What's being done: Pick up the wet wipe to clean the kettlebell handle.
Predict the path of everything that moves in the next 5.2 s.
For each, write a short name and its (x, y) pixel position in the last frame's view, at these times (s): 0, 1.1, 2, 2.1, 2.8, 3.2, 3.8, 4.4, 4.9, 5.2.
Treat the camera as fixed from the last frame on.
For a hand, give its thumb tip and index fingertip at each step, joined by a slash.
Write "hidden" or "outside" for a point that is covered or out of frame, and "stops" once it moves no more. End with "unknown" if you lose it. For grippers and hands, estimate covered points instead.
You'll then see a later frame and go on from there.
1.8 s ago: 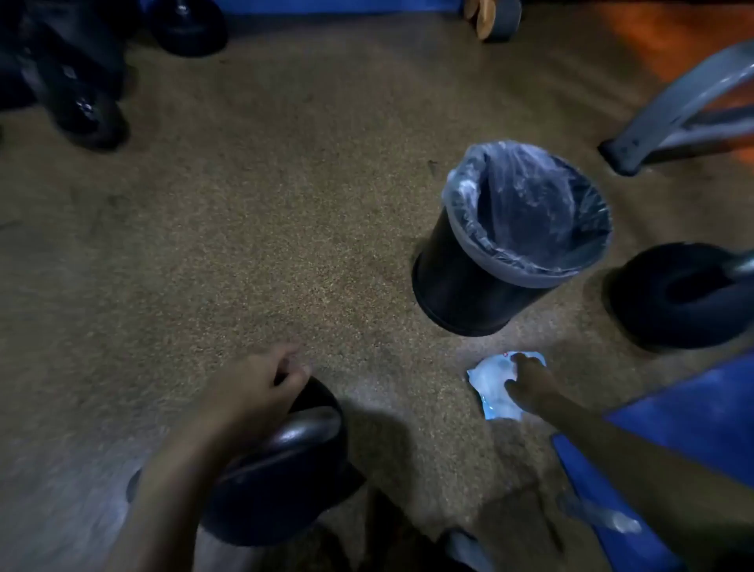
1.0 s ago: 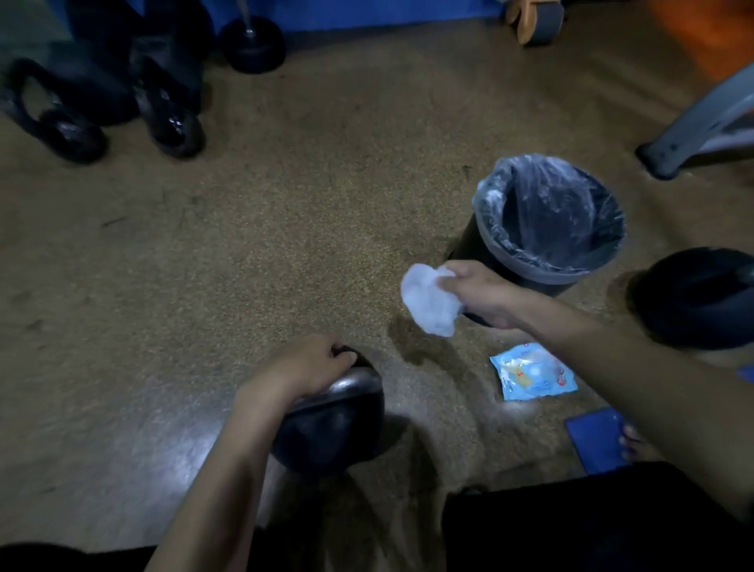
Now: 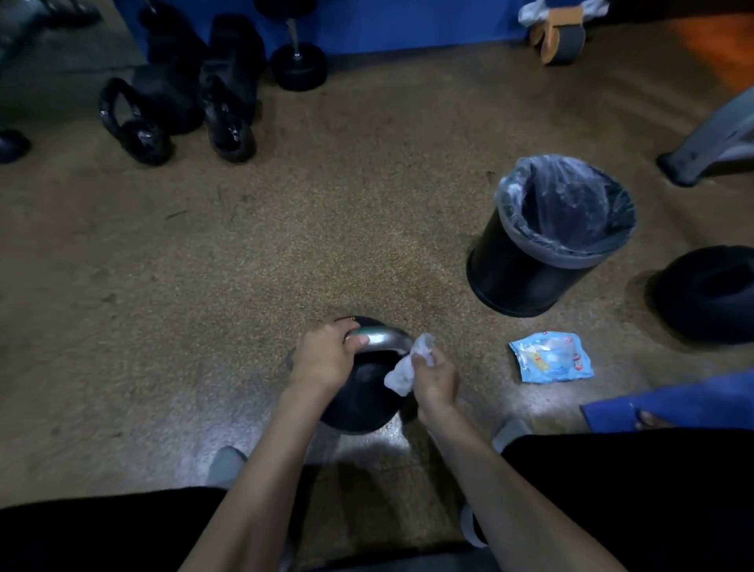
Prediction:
left hand: (362, 333)/(355, 321) (350, 339)/(336, 328) stops
right hand: (417, 353)/(416, 347) (414, 368)/(409, 358) (417, 351)/(408, 345) (417, 352)/(408, 342) (417, 356)/(413, 338) (419, 355)/(411, 341) (412, 361)/(411, 340) (420, 356)/(413, 339) (412, 362)/(403, 341) (413, 361)/(401, 335)

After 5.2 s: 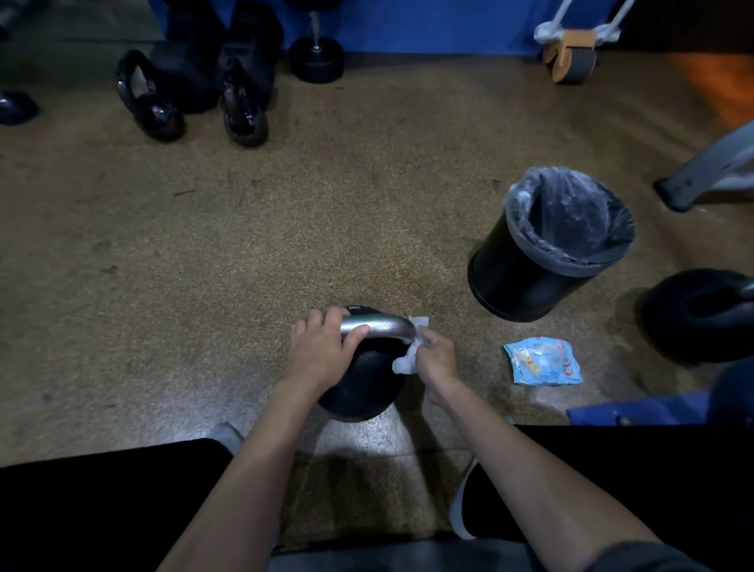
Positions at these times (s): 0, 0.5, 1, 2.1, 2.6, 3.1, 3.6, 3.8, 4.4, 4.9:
white wet wipe: (411, 348) (410, 353) (411, 347) (409, 358) (408, 350) (400, 362) (397, 363) (411, 351) (414, 340) (415, 339)
right hand: (415, 352)/(405, 326) (417, 354)/(413, 332) (419, 347)/(417, 326) (416, 358)/(414, 336) (415, 353)/(408, 330) (412, 351)/(415, 338) (409, 350)/(408, 346) (416, 336)/(412, 333) (422, 326)/(415, 318) (417, 326)/(406, 319)

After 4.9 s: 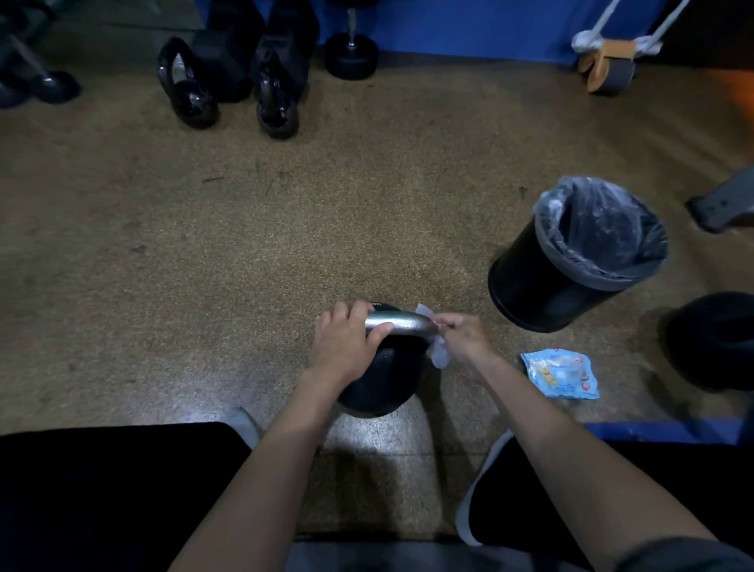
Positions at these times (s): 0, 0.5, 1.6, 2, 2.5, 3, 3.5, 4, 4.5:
white wet wipe: (436, 340) (431, 323) (432, 320) (436, 321) (435, 322) (437, 324) (437, 334) (435, 333) (431, 346)
right hand: (439, 326)/(427, 319) (437, 326)/(423, 320) (439, 326)/(427, 317) (445, 327)/(434, 315) (445, 333)/(435, 319) (444, 331)/(437, 320) (444, 340)/(439, 327) (439, 339)/(434, 333) (431, 348)/(427, 347)

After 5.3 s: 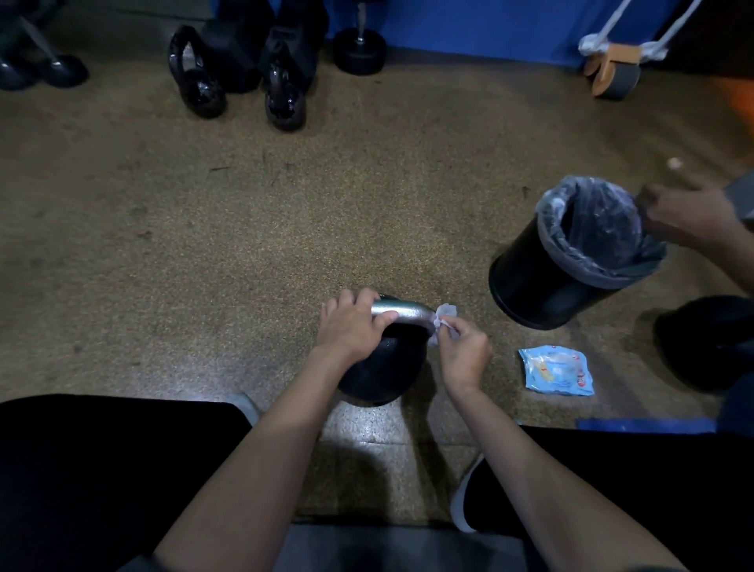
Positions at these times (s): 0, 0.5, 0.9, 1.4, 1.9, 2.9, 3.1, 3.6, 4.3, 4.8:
white wet wipe: (442, 321) (437, 309) (432, 304) (431, 310) (435, 318) (428, 307) (429, 308) (438, 319) (436, 315) (439, 321)
right hand: (446, 323)/(442, 316) (443, 317)/(436, 308) (445, 316)/(432, 302) (438, 316)/(420, 308) (438, 318)/(419, 319) (436, 314)/(424, 312) (437, 318)/(424, 310) (440, 315)/(433, 318) stops

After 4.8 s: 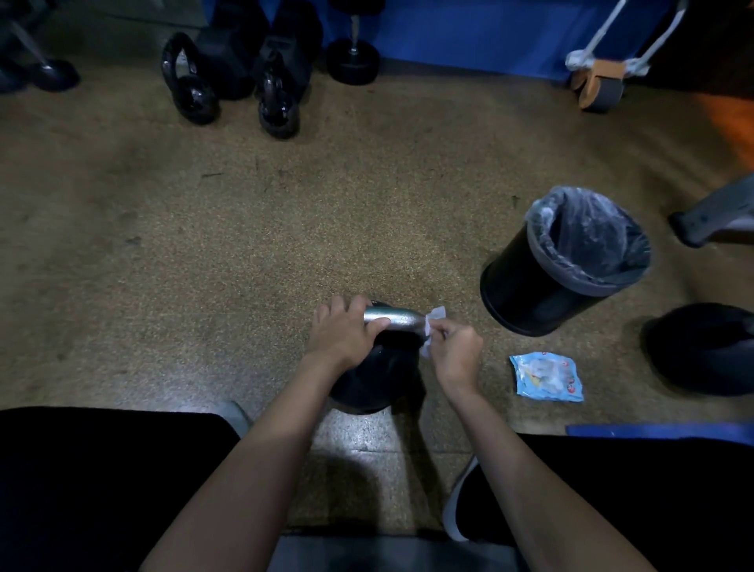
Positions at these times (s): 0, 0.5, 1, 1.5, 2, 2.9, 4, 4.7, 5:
white wet wipe: (431, 328) (429, 324) (429, 328) (428, 326) (421, 349) (414, 348) (424, 316) (423, 317) (427, 325)
right hand: (434, 329)/(426, 323) (433, 328)/(424, 323) (430, 328)/(424, 330) (428, 330)/(422, 332) (425, 342)/(418, 341) (416, 344)/(410, 345) (432, 322)/(425, 314) (436, 318)/(421, 313) (434, 320)/(415, 319)

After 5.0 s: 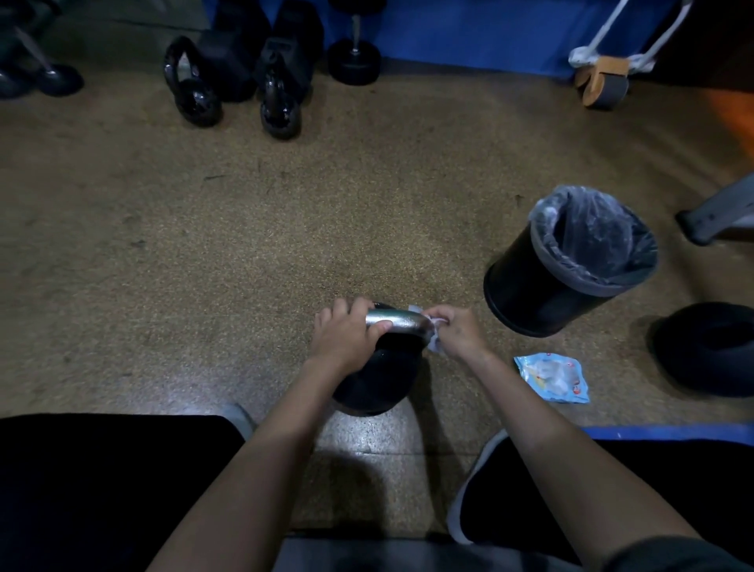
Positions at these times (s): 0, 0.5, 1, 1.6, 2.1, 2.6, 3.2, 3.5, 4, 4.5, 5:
right hand: (437, 322)/(418, 321) (432, 323)/(415, 319) (433, 321)/(415, 327) (433, 318)/(420, 322) (427, 310)/(420, 309) (431, 312)/(425, 310) (432, 315)/(425, 312) (435, 318)/(425, 314) (439, 322)/(428, 317) stops

